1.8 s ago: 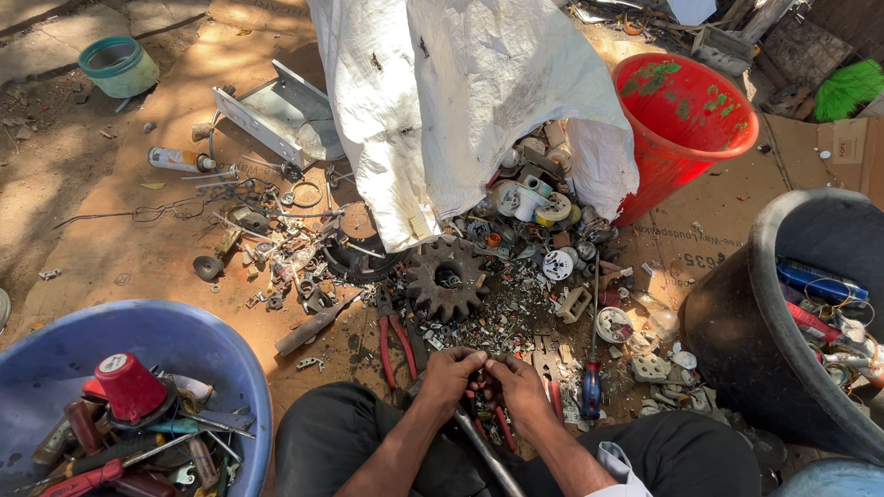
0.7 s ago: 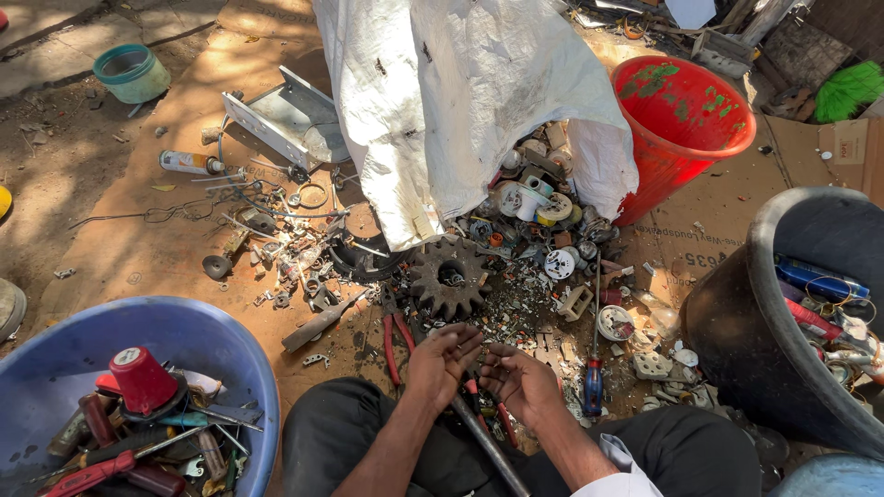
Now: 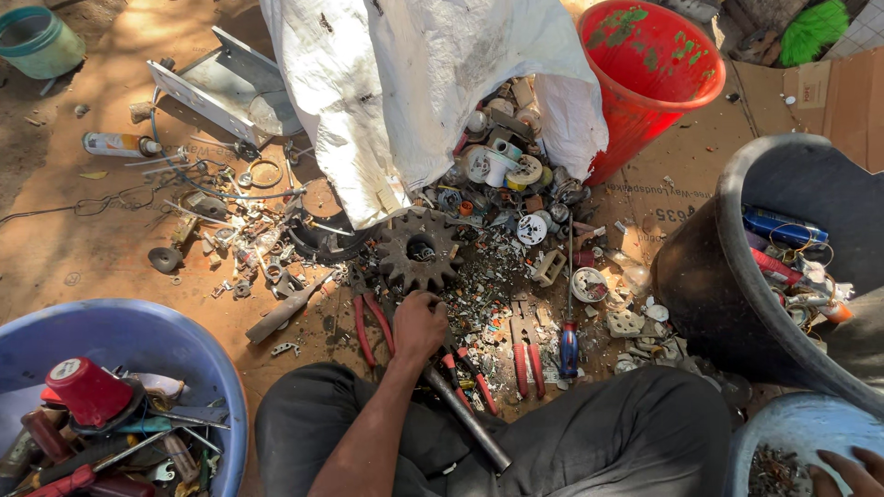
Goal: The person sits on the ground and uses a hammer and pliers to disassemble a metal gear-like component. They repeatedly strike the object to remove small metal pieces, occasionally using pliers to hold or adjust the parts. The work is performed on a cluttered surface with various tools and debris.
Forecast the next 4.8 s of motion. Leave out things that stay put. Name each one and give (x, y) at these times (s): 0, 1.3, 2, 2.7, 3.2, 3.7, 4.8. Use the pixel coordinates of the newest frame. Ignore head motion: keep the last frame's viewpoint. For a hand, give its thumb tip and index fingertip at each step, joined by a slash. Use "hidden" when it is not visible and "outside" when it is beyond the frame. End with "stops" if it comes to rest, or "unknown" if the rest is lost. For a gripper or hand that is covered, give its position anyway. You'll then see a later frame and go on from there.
metal hammer: (453, 400) (453, 400) (431, 378) (431, 287) (436, 287) (470, 286) (473, 368)
small dark metal component: hidden (458, 321) (393, 288) (397, 288) (396, 290) (403, 289) (450, 310)
left hand: (441, 301)/(436, 302) (450, 316)/(459, 312) (403, 287)/(401, 289) (400, 291)/(402, 287) (402, 293)/(403, 289) (403, 292)/(405, 289) (443, 304)/(447, 304)
right hand: (781, 435)/(787, 422) (464, 320)/(461, 319) (440, 403)/(447, 384) (429, 307)/(441, 304) (440, 306)/(454, 301) (462, 309)/(464, 312) (455, 306)/(450, 305)

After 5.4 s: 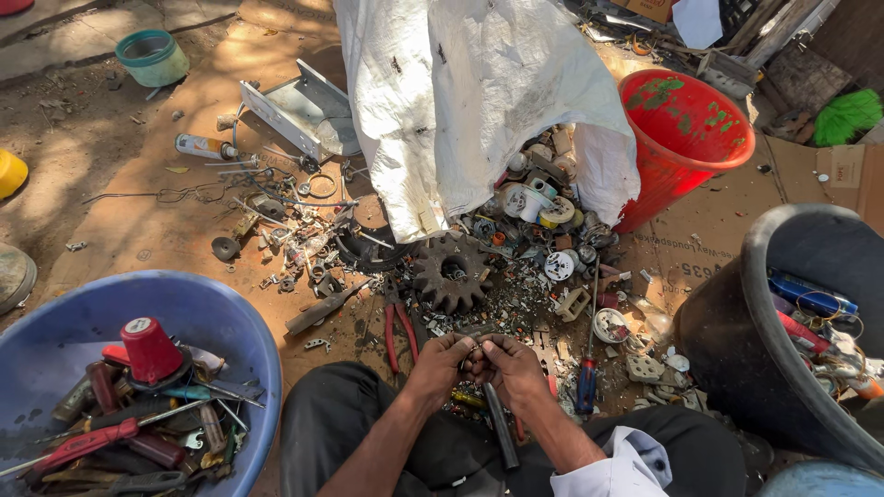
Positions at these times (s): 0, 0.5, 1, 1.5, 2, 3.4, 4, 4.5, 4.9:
metal hammer: (493, 400) (493, 400) (493, 400) (493, 400) (493, 400) (472, 363) (472, 301) (481, 302) (461, 380)
small metal scrap part: hidden hidden hidden hidden hidden (433, 284) (431, 279) (431, 282) (440, 303)
left hand: (468, 338)/(475, 346) (457, 338)/(461, 343) (473, 354)/(473, 369) (389, 302)/(389, 302) (323, 259)/(315, 253) (432, 297)/(433, 288) (432, 296)/(423, 274) (431, 291)/(424, 272) (448, 312)/(449, 292)
right hand: (488, 344)/(481, 342) (496, 363)/(491, 357) (504, 361)/(498, 357) (802, 486)/(800, 480) (591, 352)/(583, 337) (468, 392)/(481, 372) (471, 331)/(485, 307) (475, 337)/(482, 324) (454, 403)/(461, 410)

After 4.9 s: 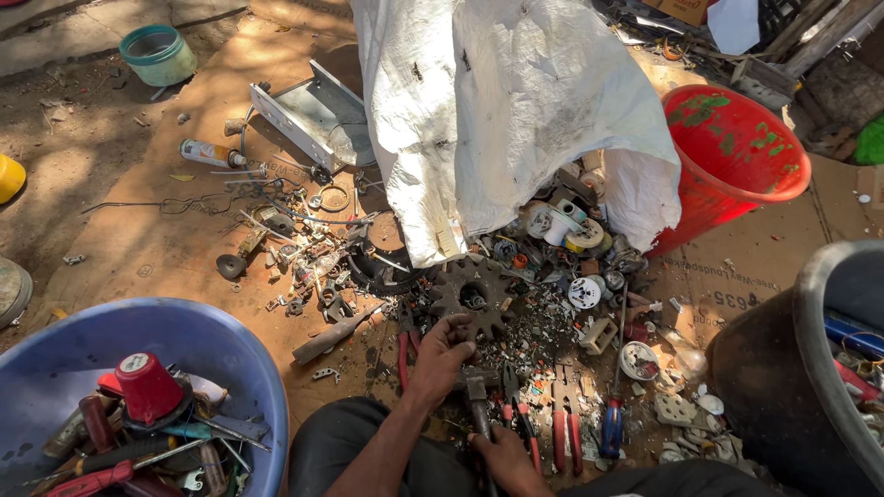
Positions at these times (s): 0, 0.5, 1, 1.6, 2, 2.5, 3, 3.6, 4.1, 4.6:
metal hammer: (479, 411) (490, 441) (490, 441) (490, 441) (483, 407) (512, 370) (557, 328) (566, 312) (506, 327) (552, 330)
small metal scrap part: (461, 333) (515, 387) (518, 411) (478, 383) (459, 314) hidden hidden hidden hidden hidden
left hand: (471, 343)/(471, 320) (509, 387)/(513, 374) (511, 406)/(519, 414) (481, 374)/(484, 375) (459, 321)/(458, 311) (428, 307)/(426, 307) (405, 303)/(414, 298) (406, 306)/(420, 304) (426, 302)/(429, 300) (456, 315)/(458, 302)
right hand: (471, 437)/(478, 442) (523, 394)/(515, 383) (531, 417)/(521, 403) (513, 416)/(517, 387) (473, 441)/(480, 430) (508, 408)/(515, 392) (528, 353)/(540, 328) (538, 343)/(539, 329) (505, 347)/(506, 346) (542, 359)/(540, 342)

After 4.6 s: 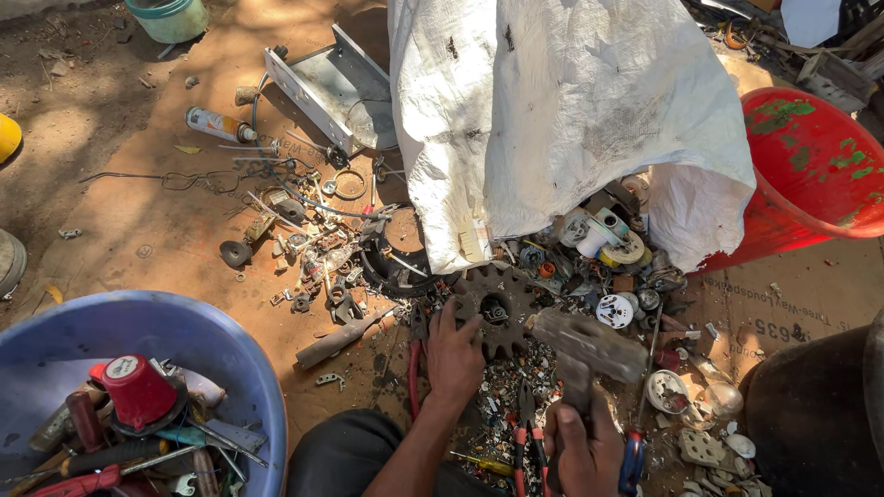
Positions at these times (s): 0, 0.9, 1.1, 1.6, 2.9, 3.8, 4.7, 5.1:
metal hammer: (580, 370) (497, 437) stops
left hand: (472, 334)/(476, 319) (505, 386)/(508, 364) (532, 423)/(526, 389) (441, 352)/(440, 342) (462, 335)/(454, 325) (446, 326)/(438, 318) (399, 319)/(376, 311) (412, 318)/(389, 308)
right hand: (568, 406)/(566, 382) (533, 421)/(527, 397) (556, 438)/(548, 421) outside (577, 309)/(577, 300) (513, 312)/(521, 300) (499, 344)/(503, 331) (453, 344)/(471, 296)

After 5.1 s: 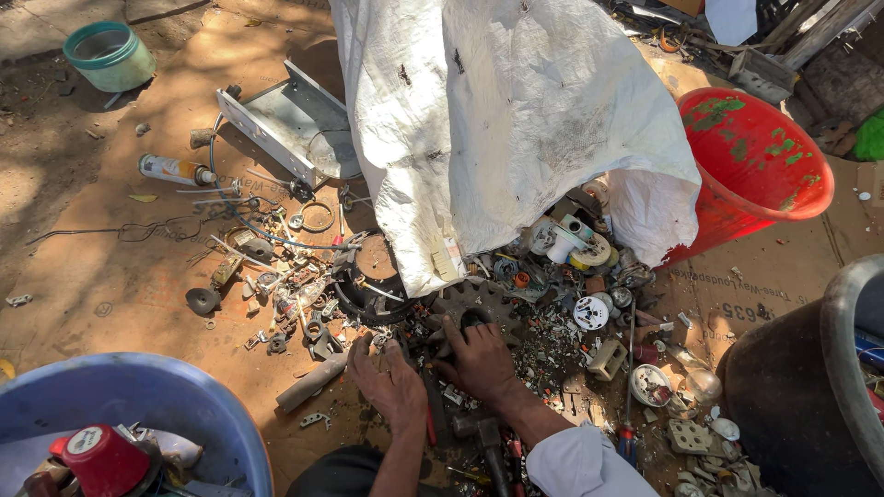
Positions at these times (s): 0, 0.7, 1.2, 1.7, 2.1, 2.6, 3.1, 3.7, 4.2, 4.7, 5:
large metal gear: (477, 316) (543, 300) (536, 307) stops
small round blue and silver component: hidden (472, 321) (472, 321) (488, 344) hidden hidden hidden hidden hidden hidden hidden
small white plastic fragment: hidden hidden hidden hidden (485, 358) (503, 336) hidden hidden hidden hidden hidden
left hand: (390, 344)/(366, 337) (404, 337)/(385, 331) (406, 338)/(393, 333) (407, 341)/(398, 336) (425, 342)/(421, 338) (425, 341)/(421, 338) (421, 343)/(420, 339) (416, 339)/(415, 334) (417, 339)/(418, 335) (423, 340)/(436, 341) (396, 337)/(416, 338)
right hand: (435, 365)/(448, 314) (570, 286)/(554, 281) (565, 300)/(571, 286) (481, 355)/(488, 334) (502, 364)/(495, 349) (503, 348)/(503, 335) (454, 358)/(452, 325) (469, 373)/(456, 344) (482, 338)/(481, 331) (470, 340)/(466, 336) (462, 330)/(449, 299)

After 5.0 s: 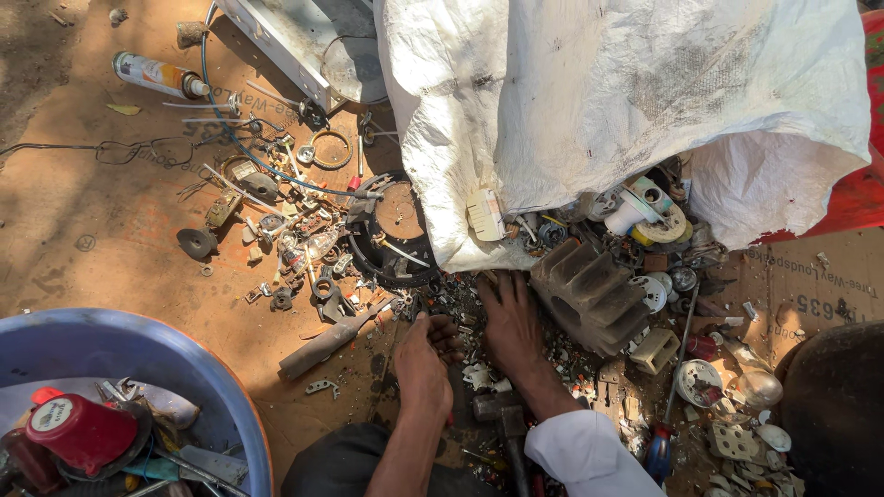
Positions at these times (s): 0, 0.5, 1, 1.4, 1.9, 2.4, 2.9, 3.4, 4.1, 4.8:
left hand: (421, 317)/(445, 319) (412, 315)/(434, 317) (413, 315)/(433, 318) (393, 319)/(411, 317) (389, 319)/(401, 317) (392, 320)/(404, 317) (394, 318)/(408, 317) (396, 319)/(412, 317) (400, 319)/(417, 316) (495, 337)/(500, 346)
right hand: (499, 315)/(487, 277) (502, 345)/(502, 320) (493, 331)/(500, 317) (507, 336)/(501, 316) (477, 346)/(484, 307) (490, 301)/(495, 274) (520, 343)/(507, 320) (523, 343)/(511, 317) (512, 314)/(510, 302) (512, 349)/(513, 342)

